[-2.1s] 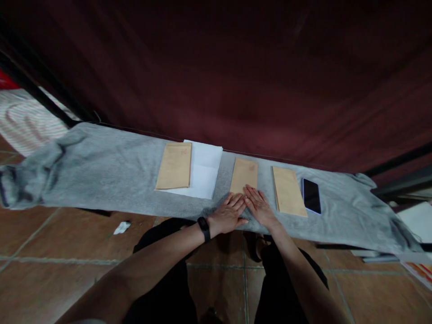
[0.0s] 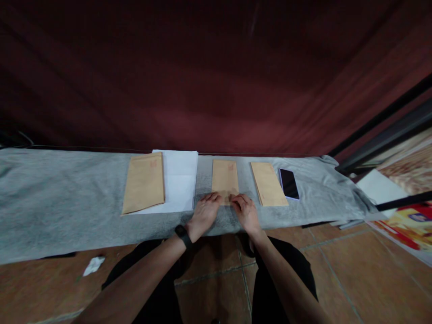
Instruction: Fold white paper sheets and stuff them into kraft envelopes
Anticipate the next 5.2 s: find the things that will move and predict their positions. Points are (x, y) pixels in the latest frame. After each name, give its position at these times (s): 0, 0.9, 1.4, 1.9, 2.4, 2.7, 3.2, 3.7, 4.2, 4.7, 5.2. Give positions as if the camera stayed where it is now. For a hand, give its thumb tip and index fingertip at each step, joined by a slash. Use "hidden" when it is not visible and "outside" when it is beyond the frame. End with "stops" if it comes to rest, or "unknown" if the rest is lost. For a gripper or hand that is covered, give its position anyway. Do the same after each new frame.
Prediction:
kraft paper envelope: (225, 182) (225, 182) (225, 182) (225, 182) (225, 182) (225, 182) (224, 182) (228, 170) (228, 181) (223, 181) (223, 182)
left hand: (216, 203)/(222, 202) (225, 221)/(227, 206) (223, 220)/(221, 204) (221, 220)/(221, 205) (222, 219)/(220, 205) (221, 217)/(221, 204) (214, 204)/(215, 189) (225, 195)/(225, 185) (223, 199)/(217, 183) (212, 198)/(215, 187) (228, 192)/(230, 183)
right hand: (234, 202)/(230, 202) (231, 218)/(230, 203) (234, 218)/(234, 204) (223, 220)/(222, 205) (232, 216)/(234, 202) (230, 217)/(234, 202) (229, 213)/(230, 200) (238, 196)/(233, 198) (230, 203)/(229, 206) (229, 207)/(227, 196) (223, 213)/(226, 197)

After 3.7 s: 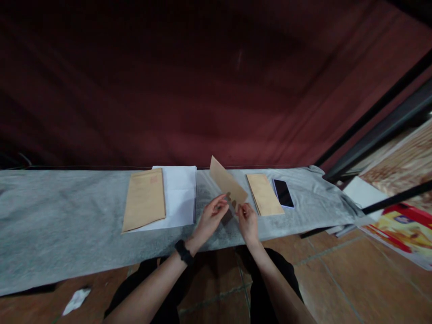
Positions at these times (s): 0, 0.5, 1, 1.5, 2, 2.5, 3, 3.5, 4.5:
kraft paper envelope: (227, 183) (228, 193) (222, 194) stops
left hand: (226, 206)/(226, 197) (223, 211)/(217, 196) (212, 210)/(215, 200) (228, 204)/(229, 195) (232, 187)/(232, 180) (234, 202)/(235, 192) (237, 217)/(240, 206) (239, 227)/(242, 215) (242, 233)/(241, 216)
right hand: (238, 207)/(233, 209) (231, 214)/(230, 217) (229, 218)/(227, 208) (224, 226)/(227, 209) (226, 227)/(228, 209) (237, 221)/(228, 215) (245, 216)/(236, 217) (239, 212)/(233, 208) (226, 190)/(227, 183)

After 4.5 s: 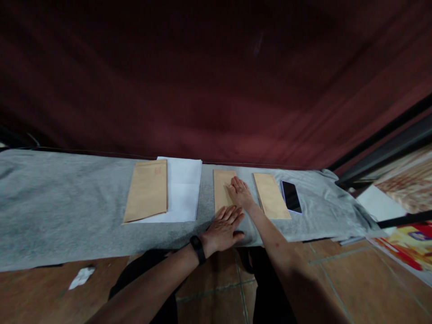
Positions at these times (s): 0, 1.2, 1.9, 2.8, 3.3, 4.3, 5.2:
kraft paper envelope: (226, 193) (226, 193) (226, 193) (226, 193) (226, 193) (226, 193) (228, 179)
left hand: (245, 236)/(245, 217) (243, 240)/(243, 218) (241, 240)/(240, 218) (233, 235)/(228, 215) (241, 212)/(243, 202) (235, 205)/(232, 192) (225, 189)/(229, 189)
right hand: (231, 188)/(232, 181) (235, 199)/(233, 191) (233, 200)/(231, 189) (237, 234)/(237, 216) (237, 229)/(234, 218) (242, 223)/(244, 211) (246, 211)/(240, 207)

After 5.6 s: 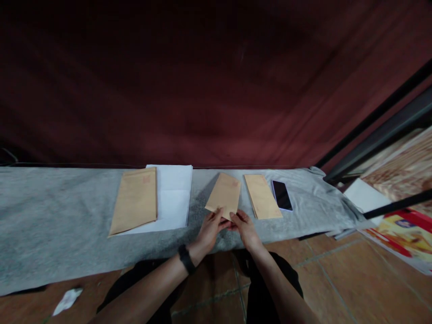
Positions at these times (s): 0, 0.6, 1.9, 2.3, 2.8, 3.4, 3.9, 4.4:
left hand: (225, 209)/(227, 210) (231, 229)/(231, 212) (230, 191)/(231, 182) (229, 201)/(230, 192) (228, 230)/(228, 213) (229, 235)/(227, 216) (232, 244)/(225, 220) (231, 243)/(226, 219)
right hand: (230, 213)/(228, 212) (233, 213)/(232, 213) (227, 220)/(227, 206) (228, 222)/(227, 209) stops

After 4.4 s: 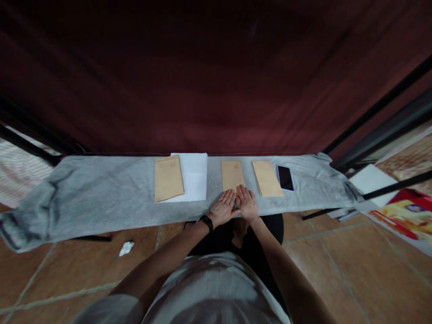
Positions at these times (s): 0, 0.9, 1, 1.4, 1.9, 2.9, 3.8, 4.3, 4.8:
left hand: (240, 211)/(236, 194) (239, 210)/(237, 195) (239, 210)/(236, 195) (240, 210)/(237, 195) (241, 212)/(237, 195) (235, 211)/(234, 196) (238, 191)/(240, 183) (243, 175)/(241, 167) (241, 183)/(241, 175)
right hand: (238, 198)/(238, 188) (236, 183)/(234, 174) (236, 179)/(234, 170) (237, 182)/(235, 174) (239, 206)/(237, 193) (234, 206)/(233, 195) (242, 203)/(242, 192) stops

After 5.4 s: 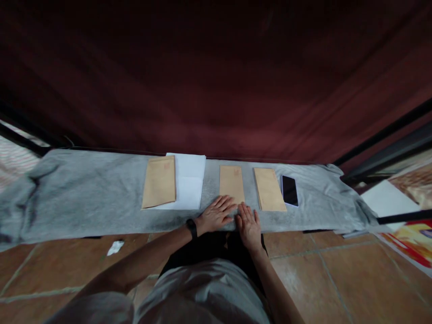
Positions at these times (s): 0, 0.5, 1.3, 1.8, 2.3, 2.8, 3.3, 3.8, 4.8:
kraft paper envelope: (232, 185) (232, 185) (232, 185) (233, 185) (222, 185) (232, 176) (237, 187) (232, 187) (233, 187)
left hand: (232, 220)/(237, 206) (230, 225)/(233, 207) (228, 224)/(228, 206) (223, 211)/(220, 196) (225, 198)/(220, 192) (234, 202)/(231, 190) (229, 203)/(226, 192) (220, 200)/(224, 194) (243, 193)/(243, 183)
right hand: (239, 218)/(239, 206) (231, 217)/(232, 204) (242, 206)/(244, 201) (241, 202)/(242, 200) unknown

